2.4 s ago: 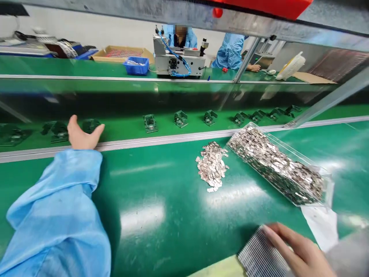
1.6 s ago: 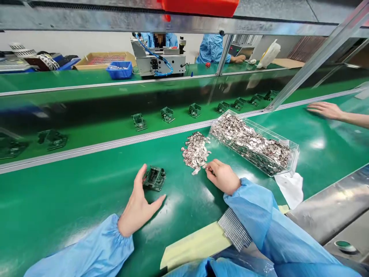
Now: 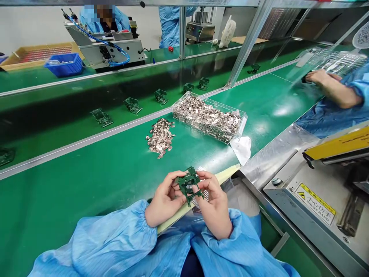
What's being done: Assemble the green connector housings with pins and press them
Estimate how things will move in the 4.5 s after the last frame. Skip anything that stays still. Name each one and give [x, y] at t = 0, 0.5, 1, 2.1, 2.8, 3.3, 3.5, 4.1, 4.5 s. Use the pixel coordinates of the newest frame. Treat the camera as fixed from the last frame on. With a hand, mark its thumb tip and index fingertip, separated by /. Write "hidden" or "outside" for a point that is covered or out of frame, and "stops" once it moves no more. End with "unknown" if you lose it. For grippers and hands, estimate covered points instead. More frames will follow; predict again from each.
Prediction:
green connector housing: [190, 185] [188, 190] [189, 193] [195, 205] [214, 172] [210, 169] [202, 173] [205, 180] [204, 183]
left hand: [191, 196]/[186, 176] [185, 191]/[185, 179] [186, 194]/[184, 180] [197, 214]/[196, 198] [218, 181]/[214, 166] [215, 176]/[208, 162] [205, 179]/[202, 166] [200, 185]/[203, 172] [205, 190]/[208, 175]
right hand: [194, 188]/[194, 191] [192, 190]/[192, 190] [192, 194]/[191, 195] [202, 212]/[211, 214] [203, 202]/[200, 211] [202, 207]/[205, 217] [215, 200]/[212, 201] [205, 182]/[204, 182] [214, 200]/[223, 176]

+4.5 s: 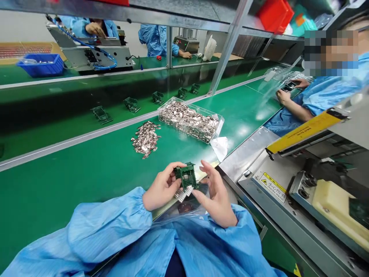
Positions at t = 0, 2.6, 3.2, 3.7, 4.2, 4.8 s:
green connector housing: outside outside outside [18, 146] [54, 168] [145, 180]
green connector housing: hidden [98, 126] [90, 116] stops
small metal contact plate: hidden hidden hidden [156, 147] [150, 178] hidden
left hand: [186, 181]/[189, 168] [104, 126]/[91, 117] [26, 129]/outside [70, 151]/[43, 145] [104, 178]/[91, 162] [168, 192]/[160, 172]

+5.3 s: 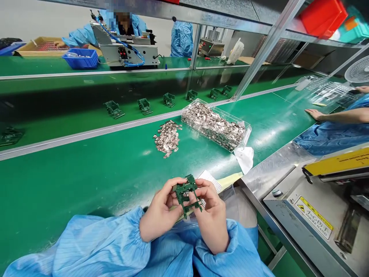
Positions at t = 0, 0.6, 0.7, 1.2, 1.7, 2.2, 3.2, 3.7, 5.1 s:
green connector housing: [187, 195] [184, 198] [185, 199] [204, 179] [211, 179] [211, 179] [217, 184] [215, 187] outside
left hand: [188, 202]/[186, 183] [184, 197]/[184, 185] [184, 199]/[184, 186] [207, 183]/[204, 172] [212, 180]/[212, 170] [211, 181]/[209, 171] [209, 187]/[213, 175] [214, 190]/[214, 177] [293, 234]/[304, 218]
right hand: [190, 193]/[190, 198] [189, 196]/[191, 199] [188, 196]/[191, 199] [219, 205]/[210, 210] [206, 208]/[201, 219] [225, 201]/[221, 199] [219, 184]/[217, 185] [224, 195]/[233, 180] unknown

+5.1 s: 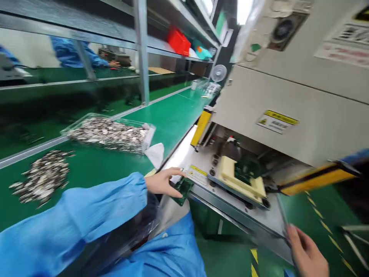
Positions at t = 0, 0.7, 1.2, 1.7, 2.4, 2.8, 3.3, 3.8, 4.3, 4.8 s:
green connector housing: [182, 190] [131, 165] outside outside stops
green connector housing: hidden hidden hidden hidden outside outside [54, 243] [47, 246] [63, 247] [118, 191]
small metal contact plate: hidden hidden hidden [58, 160] [54, 233] [46, 248] hidden hidden hidden hidden
left hand: [182, 196]/[188, 178] [101, 185]/[113, 159] outside unknown

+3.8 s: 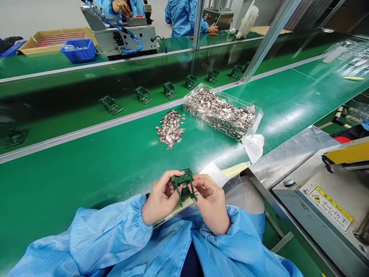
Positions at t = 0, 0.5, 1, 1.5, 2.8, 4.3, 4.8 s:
green connector housing: hidden hidden hidden hidden hidden [289, 211] [285, 201]
green connector housing: [184, 186] [193, 194] [225, 172] [222, 170] [235, 190] outside hidden
left hand: [183, 187]/[183, 176] [190, 192]/[189, 181] [227, 177]/[223, 163] [224, 173]/[219, 161] [226, 189]/[233, 178] [294, 228]/[311, 210] [288, 209]/[308, 205]
right hand: [190, 186]/[189, 189] [203, 195]/[202, 198] [212, 192]/[208, 200] [209, 200]/[207, 207] [240, 204]/[255, 176] unknown

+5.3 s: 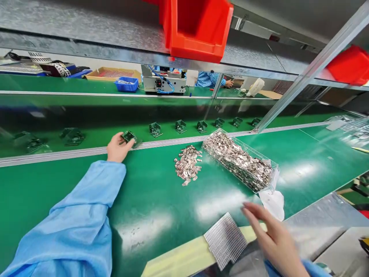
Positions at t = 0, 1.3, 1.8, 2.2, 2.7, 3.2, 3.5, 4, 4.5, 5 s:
green connector housing: [130, 139] [135, 130] stops
green connector housing: [72, 137] [133, 191] [158, 200] [213, 234] [213, 244] [209, 245] [210, 249] [234, 266] [250, 233] [252, 233]
small metal contact plate: hidden [202, 227] [214, 252] hidden hidden hidden hidden hidden hidden hidden
left hand: [136, 141]/[126, 133] [139, 197]/[126, 174] [161, 210]/[161, 187] [214, 247]/[206, 216] [209, 254]/[210, 228] [205, 243]/[205, 227] [206, 245]/[205, 229] [226, 255]/[223, 236] [245, 235]/[240, 216] [247, 235]/[242, 216]
right hand: [233, 206]/[230, 199] [206, 233]/[204, 228] [220, 251]/[214, 252] [227, 247]/[224, 251] [214, 242]/[214, 249] [211, 244]/[212, 248] [210, 247]/[213, 254] [250, 274]/[243, 270] [234, 257]/[224, 272] [224, 271]/outside

